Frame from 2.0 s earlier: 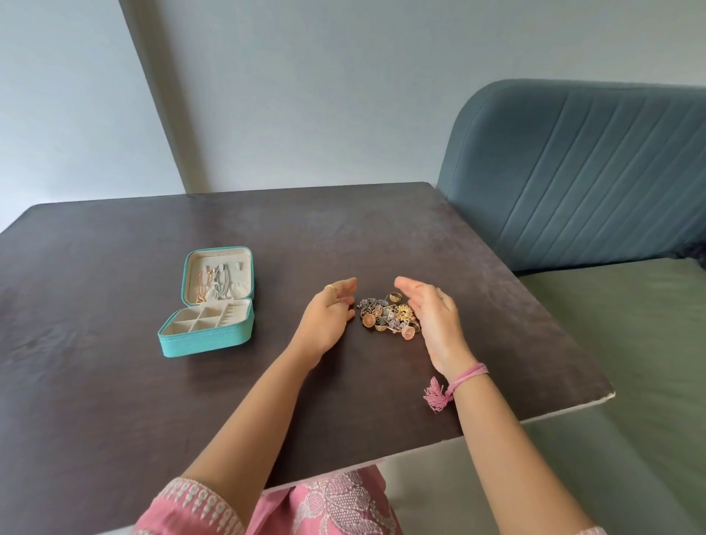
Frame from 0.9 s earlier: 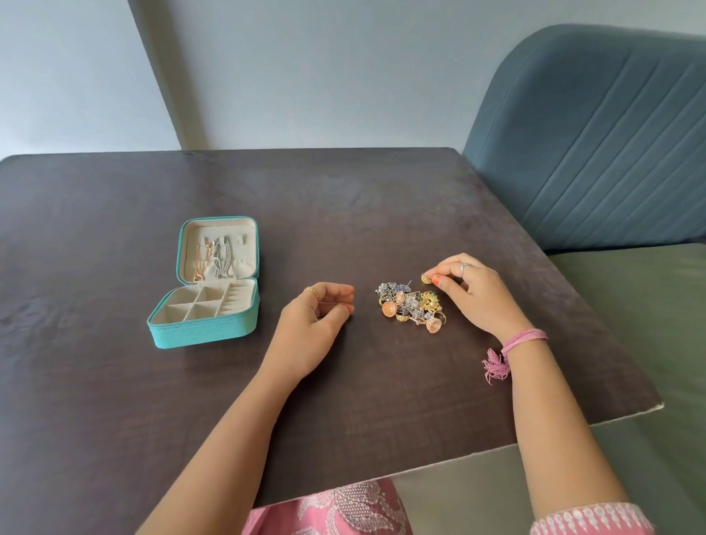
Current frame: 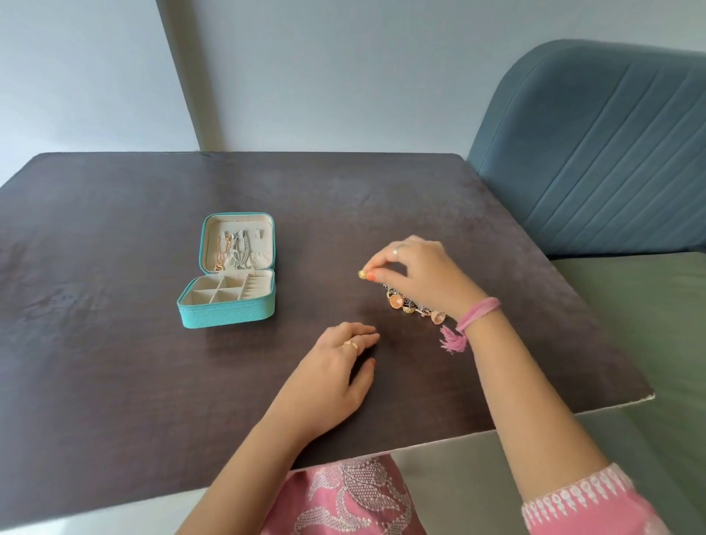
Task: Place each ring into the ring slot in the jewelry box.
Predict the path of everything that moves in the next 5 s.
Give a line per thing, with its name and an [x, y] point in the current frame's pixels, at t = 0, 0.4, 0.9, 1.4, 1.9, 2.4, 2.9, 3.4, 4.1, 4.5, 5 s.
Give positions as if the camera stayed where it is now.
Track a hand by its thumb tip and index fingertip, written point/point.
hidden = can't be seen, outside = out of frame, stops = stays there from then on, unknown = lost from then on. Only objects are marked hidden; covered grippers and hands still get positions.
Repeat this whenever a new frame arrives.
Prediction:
gold ring: [363, 274] [335, 293] stops
gold ring: hidden hidden hidden hidden [420, 276] [386, 292] [338, 317] stops
gold ring: hidden hidden hidden hidden hidden hidden hidden [447, 309] [460, 290] [411, 324] [355, 342]
left hand: [373, 361]/[379, 336] [371, 361]/[379, 342] [371, 358]/[380, 343] [371, 357]/[381, 340] [389, 315]/[397, 301] [387, 302]/[385, 300] [338, 320]/[336, 314] [342, 323]/[341, 310] [427, 352]/[423, 335] [422, 338]/[418, 332] [352, 353]/[351, 348]
right hand: [365, 268]/[360, 271] [340, 285]/[330, 286] [397, 275]/[382, 278] [395, 285]/[385, 289] [420, 280]/[416, 269] [387, 301]/[385, 285] [441, 297]/[435, 290] [469, 291]/[465, 279] [466, 288]/[459, 288] [420, 322]/[418, 320] [446, 325]/[433, 315]

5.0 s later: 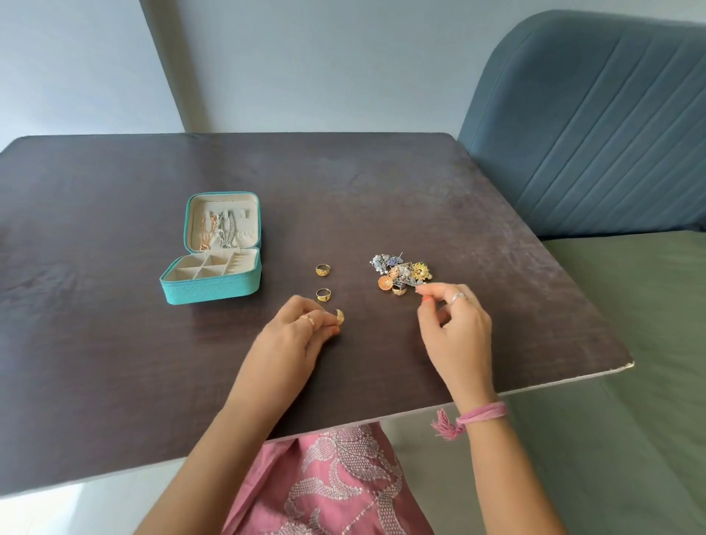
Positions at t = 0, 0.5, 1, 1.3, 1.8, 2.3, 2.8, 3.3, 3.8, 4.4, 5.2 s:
gold ring: [339, 317] [321, 325] stops
gold ring: [398, 291] [398, 291] [398, 291] [406, 299] [407, 299] [328, 246] [316, 251] stops
left hand: [335, 328]/[335, 324] [306, 330]/[318, 314] [406, 346]/[404, 317] [414, 316]/[406, 278] [402, 356]/[402, 342] [389, 364]/[397, 359] [387, 362]/[399, 347] [413, 293]/[402, 244] [420, 303]/[408, 272] [427, 318]/[415, 302] [436, 325]/[411, 307]
right hand: [429, 300]/[416, 290] [439, 299]/[422, 284] [429, 302]/[412, 289] [433, 292]/[417, 275] [415, 307]/[406, 307] [333, 241]/[326, 247] [351, 222]/[337, 219] [456, 290]/[410, 265] [463, 289]/[423, 264] [459, 282]/[408, 264] [471, 254]/[421, 241]

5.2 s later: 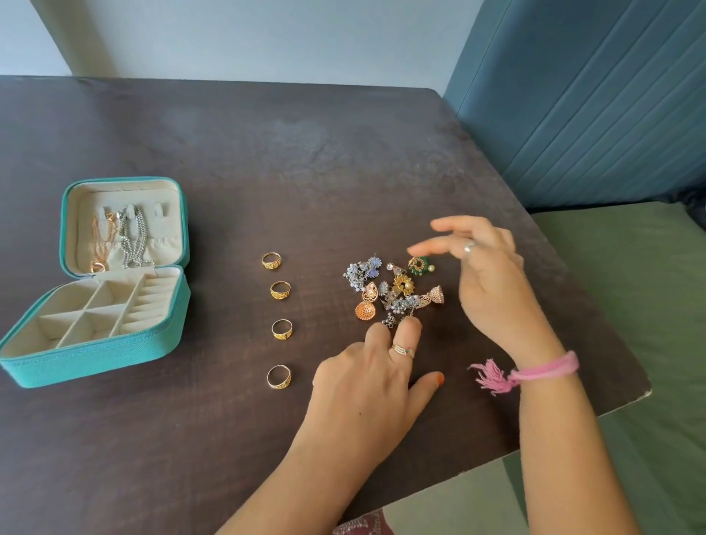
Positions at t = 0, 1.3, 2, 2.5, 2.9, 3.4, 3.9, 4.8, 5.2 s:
teal jewelry box: [108, 281] [108, 281] [108, 281] [103, 281] [105, 292] [119, 338] [126, 343] stops
gold ring: [271, 260] [271, 260] [267, 260] [259, 255] [240, 282] [180, 341] [163, 346] [161, 357] [161, 357]
left hand: [436, 368]/[400, 336] [260, 434]/[268, 398] [82, 356]/[89, 331] [85, 319]/[49, 271] [101, 404]/[65, 270] [126, 481]/[54, 305] [121, 491]/[52, 318] [120, 492]/[47, 313] [124, 488]/[49, 315]
right hand: [475, 262]/[413, 247] [384, 278]/[355, 268] [268, 262]/[266, 259] [267, 257]/[264, 263] [250, 283]/[238, 272] [199, 344]/[175, 335] [184, 342]/[169, 335] [296, 337]/[265, 340] [280, 394]/[260, 376]

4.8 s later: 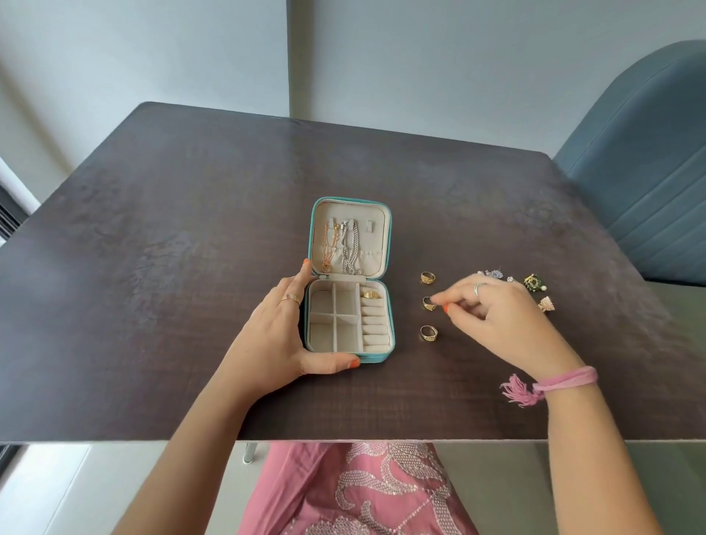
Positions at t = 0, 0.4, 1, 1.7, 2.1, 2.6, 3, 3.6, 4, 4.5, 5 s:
gold ring: [428, 278] [428, 278] hidden hidden hidden [427, 278] [422, 276] [372, 313] stops
gold ring: [428, 333] [429, 335] [385, 294] [370, 302] stops
right hand: [449, 307]/[430, 302] [431, 345]/[418, 328] [391, 295]/[384, 288] [380, 305]/[373, 300] [401, 301]/[374, 292] [430, 279]/[425, 270] [426, 277]/[420, 274] [379, 315]/[368, 305] [375, 318]/[371, 314] [411, 301]/[392, 295] [428, 311]/[422, 294]

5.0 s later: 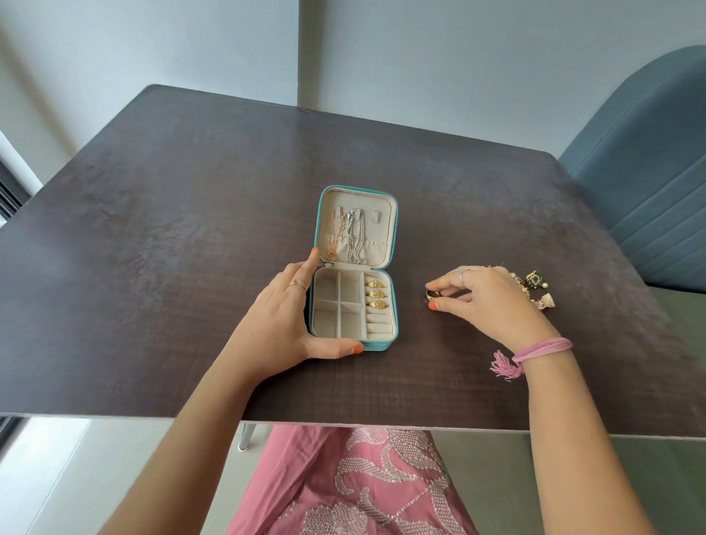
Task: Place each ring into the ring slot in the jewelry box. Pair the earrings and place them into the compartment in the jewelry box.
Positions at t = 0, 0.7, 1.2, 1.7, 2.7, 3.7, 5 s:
gold ring: [431, 296] [379, 311] [379, 316] [376, 320] [391, 306] stops
rose-gold bell earring: [545, 302] [545, 302] [545, 302] [545, 302] [545, 302] [545, 302] [557, 312]
left hand: [361, 347]/[323, 240] [361, 348]/[322, 241] [361, 348]/[321, 239] [361, 348]/[323, 240] [361, 349]/[322, 240] [366, 324]/[357, 271] [495, 275]/[496, 277]
right hand: [431, 303]/[425, 286] [388, 312]/[376, 303] [385, 314]/[376, 306] [390, 318]/[372, 313] [517, 285]/[499, 274] [560, 309]/[552, 291] [552, 310]/[545, 283]

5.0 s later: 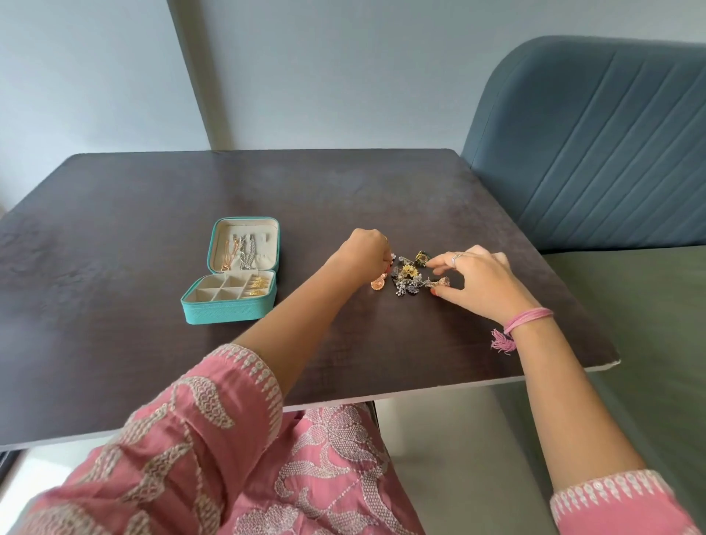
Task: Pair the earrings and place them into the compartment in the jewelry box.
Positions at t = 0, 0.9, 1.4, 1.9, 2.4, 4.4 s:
rose-gold bell earring: [378, 282] [376, 281] [387, 265] [377, 269] hidden [308, 260]
rose-gold bell earring: [440, 282] [448, 269] [408, 269] [388, 267] hidden [319, 262]
left hand: [379, 260]/[386, 263] [374, 267]/[383, 263] [377, 248]/[388, 244] [377, 249]/[386, 246] [360, 244]/[359, 234] [305, 229]/[302, 230]
right hand: [433, 281]/[426, 260] [448, 261]/[431, 253] [412, 262]/[403, 251] [384, 258]/[383, 249] [363, 243]/[356, 237] [344, 232]/[338, 233]

